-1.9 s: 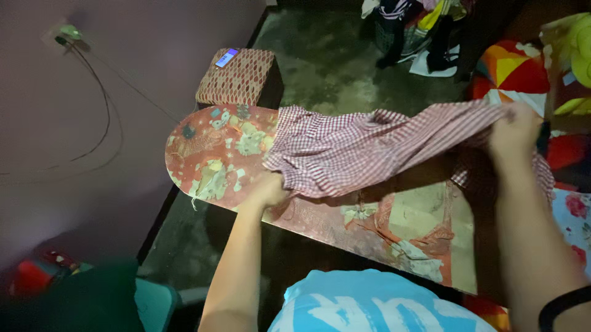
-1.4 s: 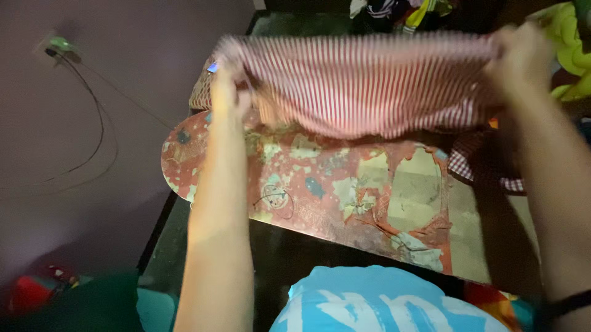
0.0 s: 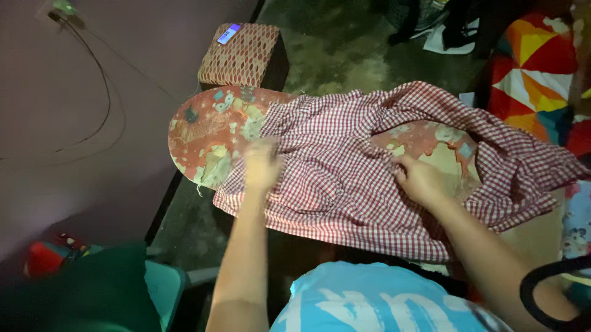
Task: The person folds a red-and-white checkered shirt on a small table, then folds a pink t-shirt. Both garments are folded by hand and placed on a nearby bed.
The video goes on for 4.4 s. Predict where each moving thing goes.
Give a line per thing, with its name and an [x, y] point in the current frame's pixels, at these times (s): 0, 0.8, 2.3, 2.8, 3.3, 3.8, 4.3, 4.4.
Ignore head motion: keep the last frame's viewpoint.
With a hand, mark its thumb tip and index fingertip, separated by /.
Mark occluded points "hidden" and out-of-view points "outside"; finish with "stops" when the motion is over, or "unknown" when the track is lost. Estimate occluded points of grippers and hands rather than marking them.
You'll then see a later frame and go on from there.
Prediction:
red-and-white checkered pants: [356, 175] [364, 175] [371, 171] [381, 185] [387, 185] [387, 182] [394, 186] [391, 186]
left hand: [280, 157]/[278, 140] [366, 173]/[362, 168] [341, 171]/[340, 170] [323, 154]/[322, 146] [286, 153]/[270, 131] [247, 150]/[234, 126] [258, 157]/[262, 144] [259, 159]/[264, 145]
right hand: [396, 177]/[396, 162] [394, 170]/[394, 141] outside [554, 186]/[572, 160] [437, 201]/[436, 190] [428, 206]/[422, 188] [427, 183]/[428, 163] [422, 190]/[422, 163]

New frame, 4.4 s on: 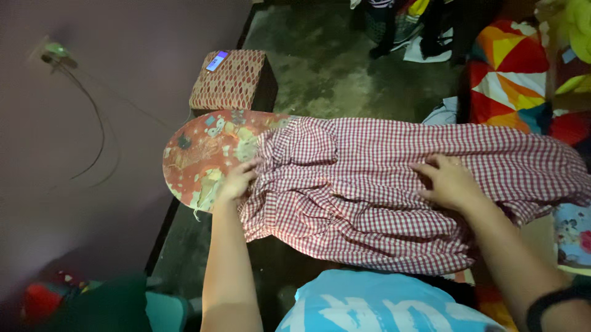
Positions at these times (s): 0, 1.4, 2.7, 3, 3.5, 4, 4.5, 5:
red-and-white checkered pants: [388, 189] [373, 187] [369, 209] [382, 213] [370, 146] [343, 51] [369, 155] [343, 158]
left hand: [255, 173]/[258, 159] [259, 162]/[229, 144] [237, 193]/[232, 180] [255, 202]/[237, 183] [258, 121]/[258, 115] [234, 78]/[232, 73] [237, 165]/[241, 163] [201, 192]/[197, 181]
right hand: [418, 191]/[415, 164] [392, 129]/[394, 110] [398, 233]/[376, 192] [391, 230]/[377, 211] [441, 118]/[432, 106] [474, 73]/[469, 54] [467, 195]/[464, 179] [476, 189]/[478, 177]

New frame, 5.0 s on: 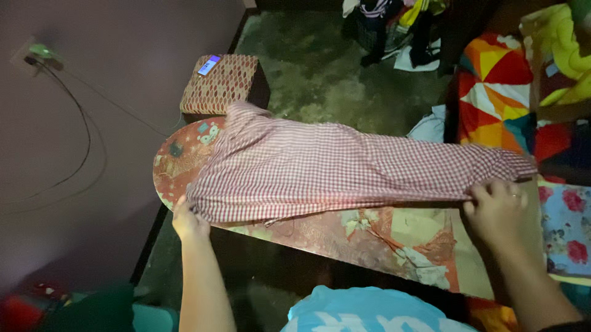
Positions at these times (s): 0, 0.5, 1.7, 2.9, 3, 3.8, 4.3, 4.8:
red-and-white checkered pants: [337, 171] [348, 180] [354, 196] [349, 196] [346, 190] [306, 212] [295, 211] [293, 210]
left hand: [194, 203]/[190, 192] [288, 190]/[283, 171] [282, 204]/[254, 179] [260, 197]/[242, 175] [255, 197]/[236, 176] [193, 252]/[184, 249] [312, 200]/[291, 188] [272, 221]/[269, 212]
right hand: [468, 203]/[470, 192] [462, 229]/[465, 216] unknown

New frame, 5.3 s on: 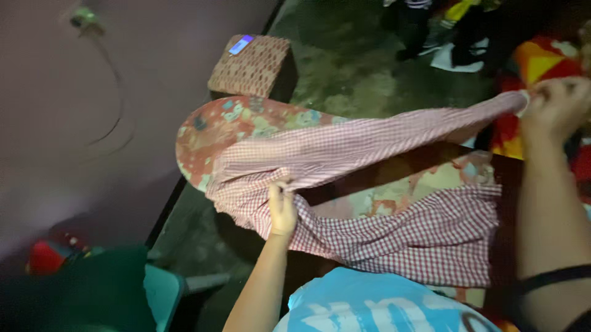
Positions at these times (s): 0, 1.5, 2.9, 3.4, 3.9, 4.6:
red-and-white checkered pants: [342, 184] [355, 187] [368, 196] [367, 194] [364, 196] [336, 201]
left hand: [289, 191]/[287, 188] [278, 172]/[282, 171] [286, 165]/[281, 154] [285, 165]/[270, 145] [298, 170]/[298, 155] [264, 194]/[259, 170]
right hand: [542, 109]/[534, 105] [461, 183]/[473, 178] [590, 187]/[572, 179] [587, 157]/[587, 149] [523, 101]/[515, 96] [341, 195]/[336, 174]

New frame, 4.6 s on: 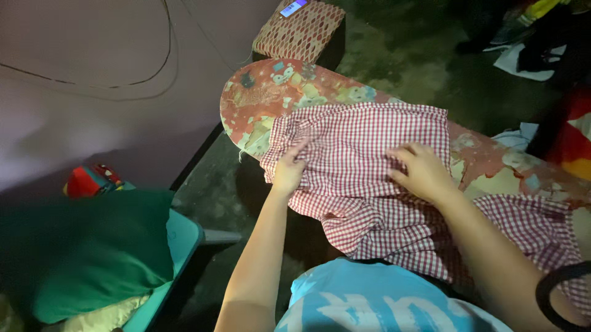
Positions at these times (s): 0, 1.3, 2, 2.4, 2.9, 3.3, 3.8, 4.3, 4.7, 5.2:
red-and-white checkered pants: [379, 184] [387, 179] [384, 192] [383, 190] [387, 189] [386, 188] [398, 190] [392, 193] [378, 197] [370, 192]
left hand: [304, 163]/[302, 138] [329, 165]/[321, 134] [305, 143]/[306, 114] [327, 150]/[322, 117] [321, 154]/[310, 135] [308, 152]/[274, 129] [347, 120]/[325, 86] [385, 176]/[383, 142] [358, 150]/[357, 136] [344, 147]/[348, 120]
right hand: [387, 179]/[385, 156] [437, 108]/[459, 77] [430, 141]/[435, 127] [401, 147]/[410, 123] [413, 154]/[434, 130] [426, 149]/[446, 142] [492, 134]/[479, 133] [443, 108]/[440, 104] [374, 134]/[370, 122] [387, 177]/[387, 146]

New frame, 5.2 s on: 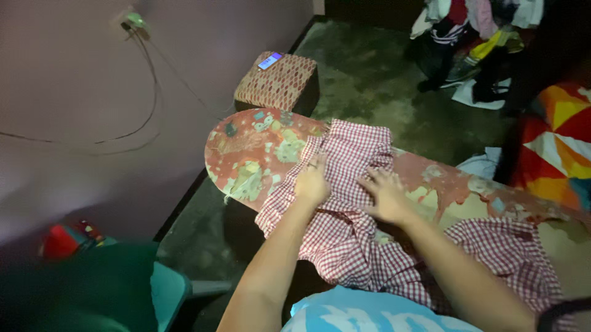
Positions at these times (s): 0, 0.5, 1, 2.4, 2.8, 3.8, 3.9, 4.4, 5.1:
red-and-white checkered pants: [351, 221] [344, 218] [375, 201] [363, 224] [372, 221] [387, 191] [394, 192] [394, 194] [402, 198]
left hand: [323, 181]/[324, 155] [346, 215]/[351, 197] [362, 168]/[368, 144] [303, 189]/[296, 171] [308, 180]/[291, 160] [333, 140]/[334, 110] [351, 160]/[353, 132] [352, 187]/[342, 153] [382, 251]/[385, 243]
right hand: [365, 205]/[362, 176] [365, 156]/[367, 151] [425, 89]/[421, 75] [351, 218]/[337, 206] [404, 224]/[406, 210] [517, 194]/[547, 169] [487, 203]/[513, 177] [543, 220]/[574, 211] [542, 205]/[565, 196]

